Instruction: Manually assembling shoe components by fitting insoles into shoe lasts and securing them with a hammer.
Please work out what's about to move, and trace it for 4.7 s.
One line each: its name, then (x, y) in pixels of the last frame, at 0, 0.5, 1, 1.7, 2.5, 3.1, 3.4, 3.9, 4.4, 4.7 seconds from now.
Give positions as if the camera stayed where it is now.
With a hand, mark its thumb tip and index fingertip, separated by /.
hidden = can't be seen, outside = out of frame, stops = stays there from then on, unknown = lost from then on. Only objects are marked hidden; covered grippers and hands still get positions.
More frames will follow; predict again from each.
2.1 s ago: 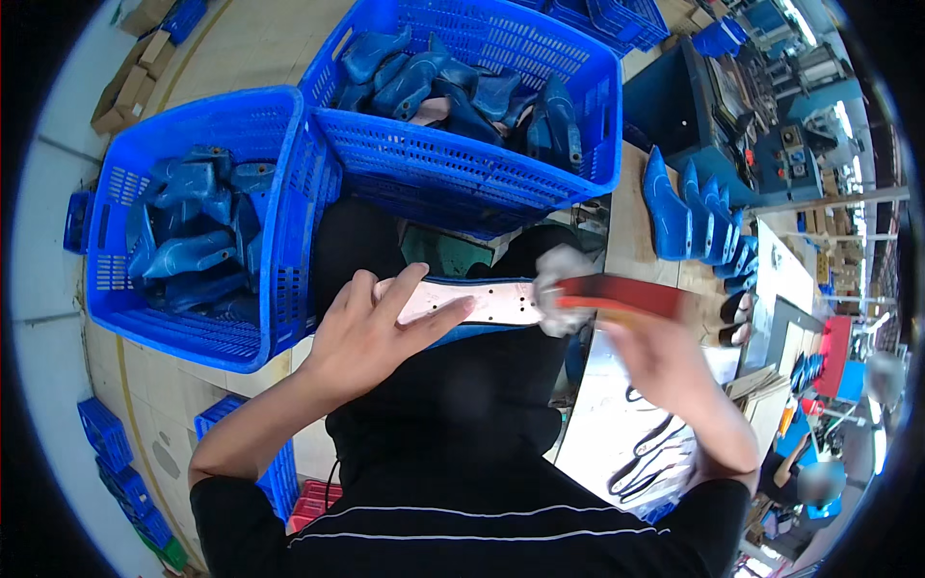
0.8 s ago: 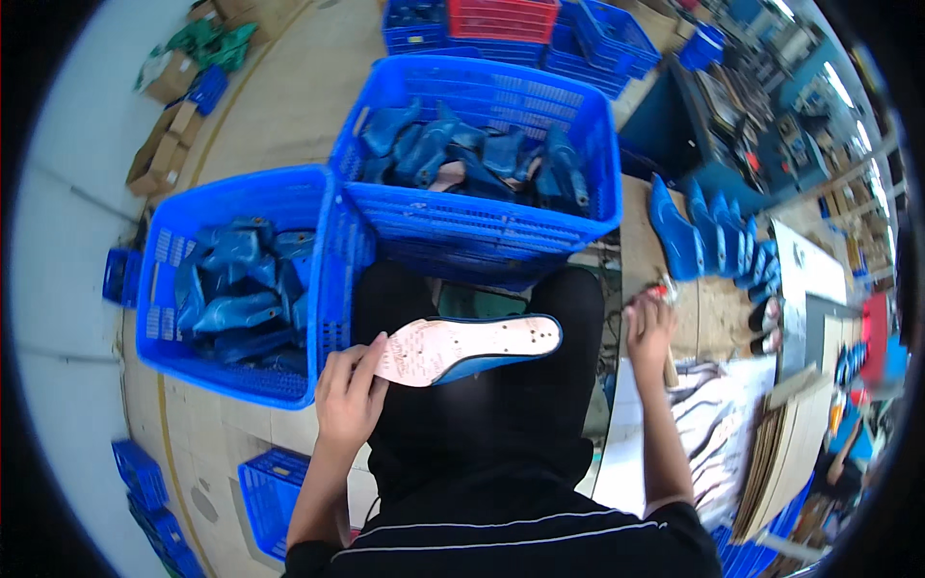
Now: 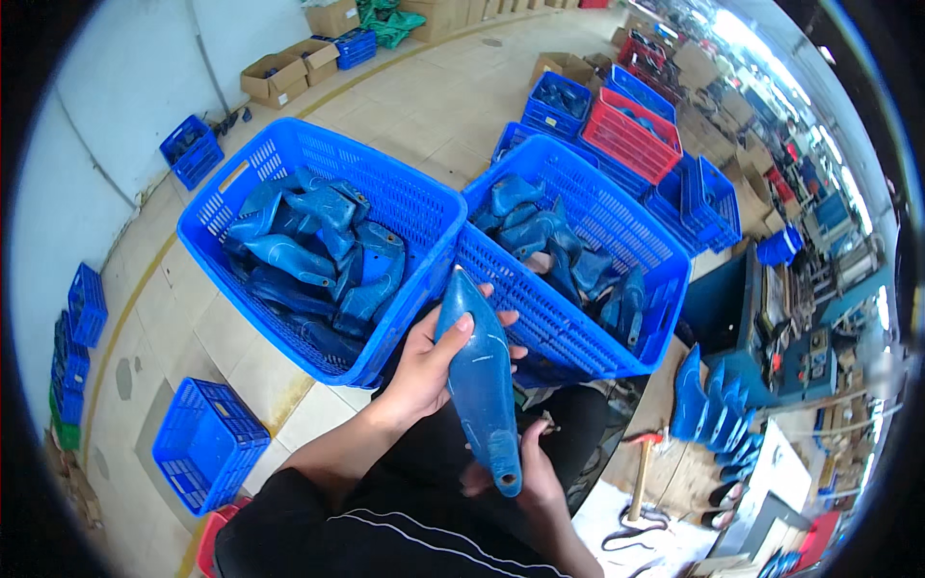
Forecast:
blue shoe last: (478, 379) (532, 307) (529, 208) stops
blue shoe last: hidden hidden hidden (345, 241) (352, 267) (485, 453) (475, 418) (476, 377) (498, 399) (509, 394)
pale pink insole: hidden hidden hidden hidden (641, 574) (641, 574) (641, 574) (643, 576) (660, 576) (601, 464)
left hand: (471, 317)/(488, 285) (430, 318)/(419, 274) (361, 278)/(347, 233) (337, 256)/(345, 220) (339, 222)/(357, 205) (523, 418)/(525, 389) (467, 373)/(499, 395) (442, 324)/(466, 325) (452, 345)/(456, 324) (490, 420)/(494, 374)
right hand: (534, 420)/(478, 438) (525, 331)/(535, 296) (522, 231)/(517, 226) (583, 388)/(570, 382) (529, 452)/(546, 409) (576, 441)/(559, 432) (575, 406)/(551, 406) (627, 572)/(641, 575) (663, 572)/(665, 566) (620, 473)/(634, 462)

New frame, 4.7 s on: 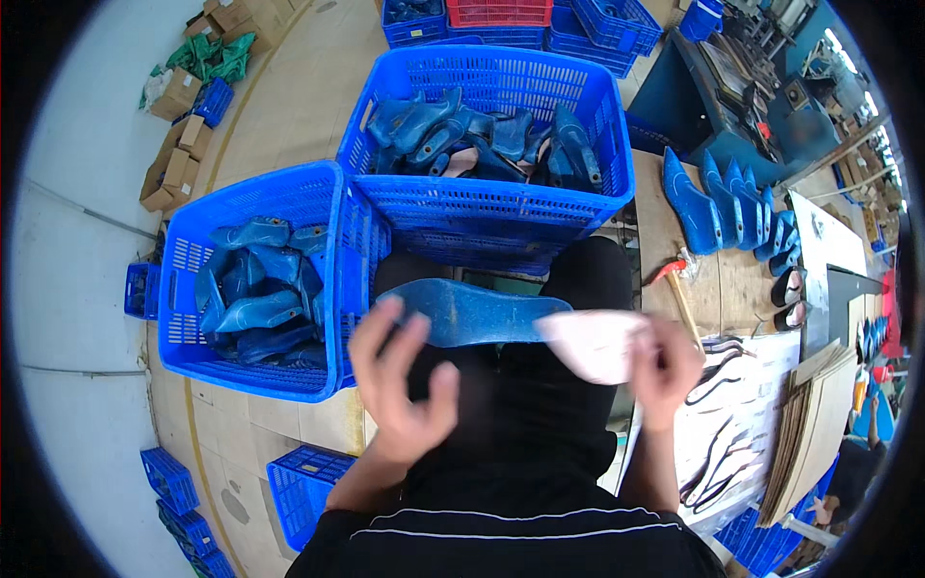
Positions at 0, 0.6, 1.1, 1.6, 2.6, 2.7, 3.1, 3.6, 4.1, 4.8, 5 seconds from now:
blue shoe last: (474, 314) (474, 314) (474, 314) (440, 337) (481, 301) (482, 300) (484, 303) stops
pale pink insole: (604, 345) (512, 393) (469, 410) (450, 321) (457, 325) (458, 323) (488, 325) stops
left hand: (449, 360)/(414, 316) (478, 383)/(462, 379) (414, 395)/(428, 398) (421, 306)/(407, 280) (404, 314)/(385, 279) (400, 314)/(375, 276) (420, 340)/(462, 319) (429, 362)/(460, 319) (431, 366)/(460, 323) stops
right hand: (645, 338)/(655, 317) (499, 392)/(523, 379) (506, 390)/(526, 376) (474, 304)/(468, 281) (558, 352)/(552, 292) (558, 352)/(552, 291) (553, 354)/(545, 291) (552, 356)/(550, 299) (575, 311)/(546, 287) (580, 317)/(544, 298) (548, 358)/(538, 302)

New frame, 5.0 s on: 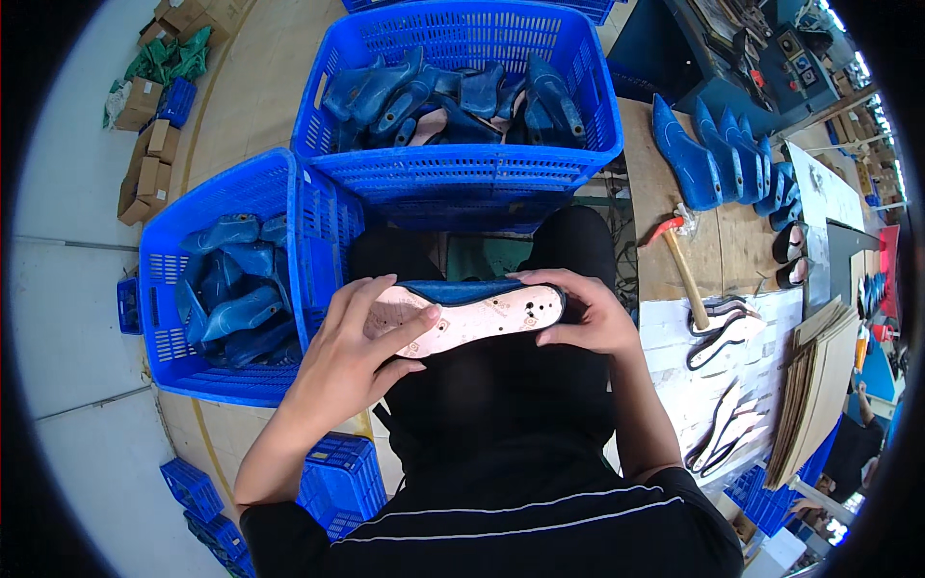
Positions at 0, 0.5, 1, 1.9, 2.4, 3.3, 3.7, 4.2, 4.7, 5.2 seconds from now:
red-headed hammer with wooden handle: (684, 267) (684, 267) (684, 267) (684, 267) (684, 267) (682, 264) (735, 413) (642, 387) (619, 307) (661, 304)
blue shoe last: (462, 292) (464, 294) (464, 296) (462, 299) (473, 313) (471, 304) stops
pale pink insole: (467, 319) (467, 322) (467, 323) (468, 327) (484, 341) (485, 324) (484, 321) (488, 319) (483, 320) (481, 322)
left hand: (413, 368)/(442, 317) (365, 351)/(435, 317) (360, 353)/(440, 319) (396, 362)/(442, 323) (469, 392)/(446, 340) (433, 337)/(482, 328) stops
right hand: (537, 343)/(522, 280) (573, 296)/(534, 270) (562, 298)/(530, 277) (543, 342)/(528, 280) (535, 323)/(521, 274) (685, 253)/(668, 259) (690, 406)/(719, 364) (608, 381)/(615, 354) (605, 334)/(609, 315) (636, 332)/(635, 298)

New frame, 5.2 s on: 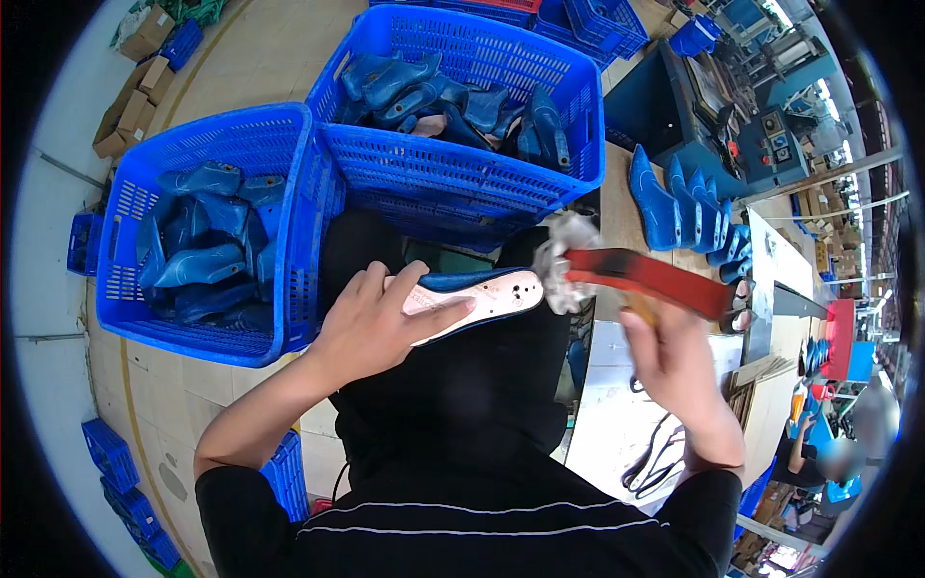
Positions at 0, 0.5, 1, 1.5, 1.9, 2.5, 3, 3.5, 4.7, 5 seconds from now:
red-headed hammer with wooden handle: (640, 296) (613, 287) (636, 286) (637, 303) stops
blue shoe last: (457, 280) (459, 281) (458, 281) (448, 283) (429, 350) (410, 307) (470, 219) (533, 119) (524, 125) (524, 125)
pale pink insole: (464, 303) (466, 303) (462, 305) (446, 310) (389, 305) hidden hidden hidden hidden hidden
blue shoe last: hidden hidden hidden hidden hidden hidden hidden (172, 269) (188, 213) (367, 325)
left hand: (408, 313)/(466, 304) (410, 313)/(472, 303) (399, 322)/(437, 278) (366, 325)/(379, 291) (383, 378)/(287, 243) (382, 279)/(399, 213) (338, 254)/(351, 186) (268, 244)/(248, 213) (126, 239)/(131, 213) (274, 336)/(282, 285)
right hand: (618, 316)/(618, 289) (596, 318)/(593, 279) (633, 292)/(641, 283) (514, 296)/(512, 256) (527, 266)/(461, 305) (451, 427)/(462, 296) (494, 299)/(491, 210) (540, 134)/(548, 114) (552, 273)/(555, 248) (451, 392)/(442, 318)

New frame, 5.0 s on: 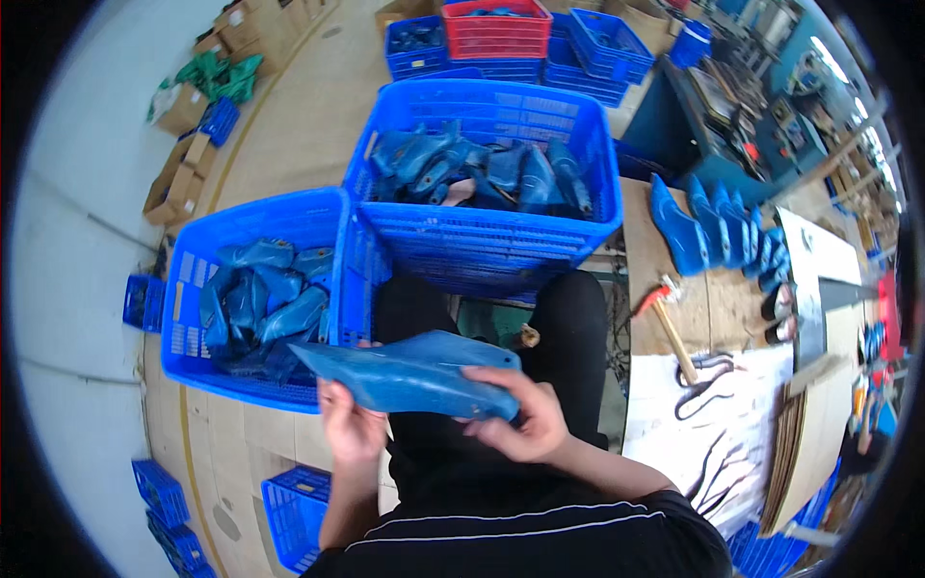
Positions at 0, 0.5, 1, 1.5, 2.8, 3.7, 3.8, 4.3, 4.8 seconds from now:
blue shoe last: (412, 379) (468, 342) (467, 338) (467, 343) (475, 349) stops
pale pink insole with dark edge: (705, 396) (705, 396) (705, 396) (705, 396) (705, 396) (721, 402) (738, 391) (703, 354) (703, 354)
left hand: (328, 388)/(335, 346) (414, 352)/(421, 334) (422, 351)/(421, 336) (416, 342)/(418, 330) (418, 347)/(422, 335) (387, 330)/(414, 323) (386, 329)/(409, 316) (370, 331)/(393, 316) (375, 327)/(398, 314)
right hand: (478, 431)/(468, 368) (555, 322)/(533, 320) (550, 310)/(528, 315) (542, 328)/(529, 328) (563, 316)/(548, 321) (731, 396)/(741, 393) (743, 393)/(754, 389) (750, 402)/(764, 401) (724, 455)/(737, 456)

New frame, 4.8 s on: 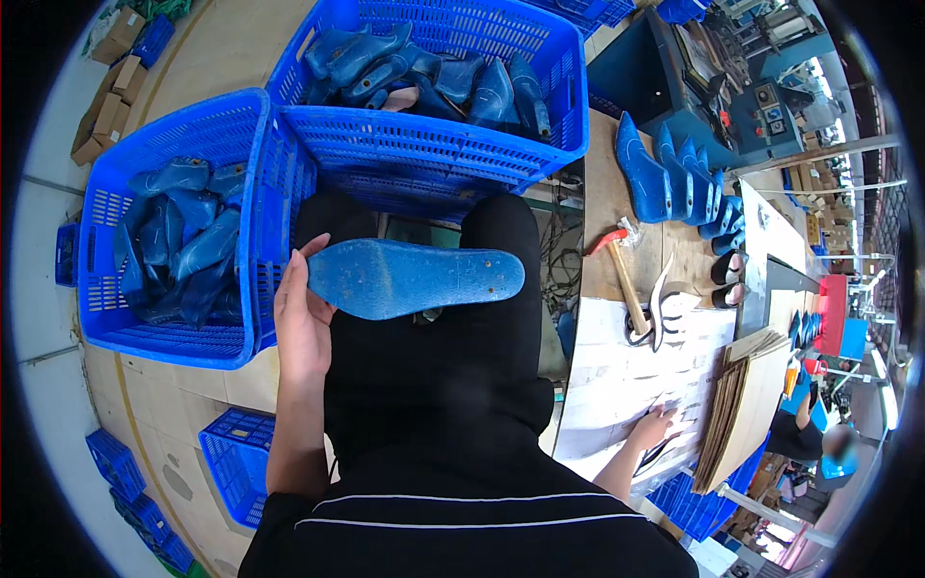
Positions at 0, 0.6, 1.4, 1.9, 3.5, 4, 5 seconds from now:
blue shoe last: (413, 277) (403, 278) (403, 278) (403, 278) (403, 278) (419, 257) (425, 252)
pink insole with brown spots: hidden (679, 397) (455, 386) (451, 370) (447, 405) (404, 279) (423, 281)
left hand: (293, 254)/(322, 236) (312, 301)/(265, 270) (367, 418)/(410, 366) (346, 395)/(407, 401) (304, 428)/(348, 457) (297, 274)/(306, 249) (325, 274)/(335, 237)
right hand: (663, 405)/(675, 408) (701, 389)/(681, 394) (502, 350)/(478, 308) (470, 361)/(473, 311) (471, 375)/(475, 331) (434, 325)/(452, 254) (496, 306)/(503, 245)

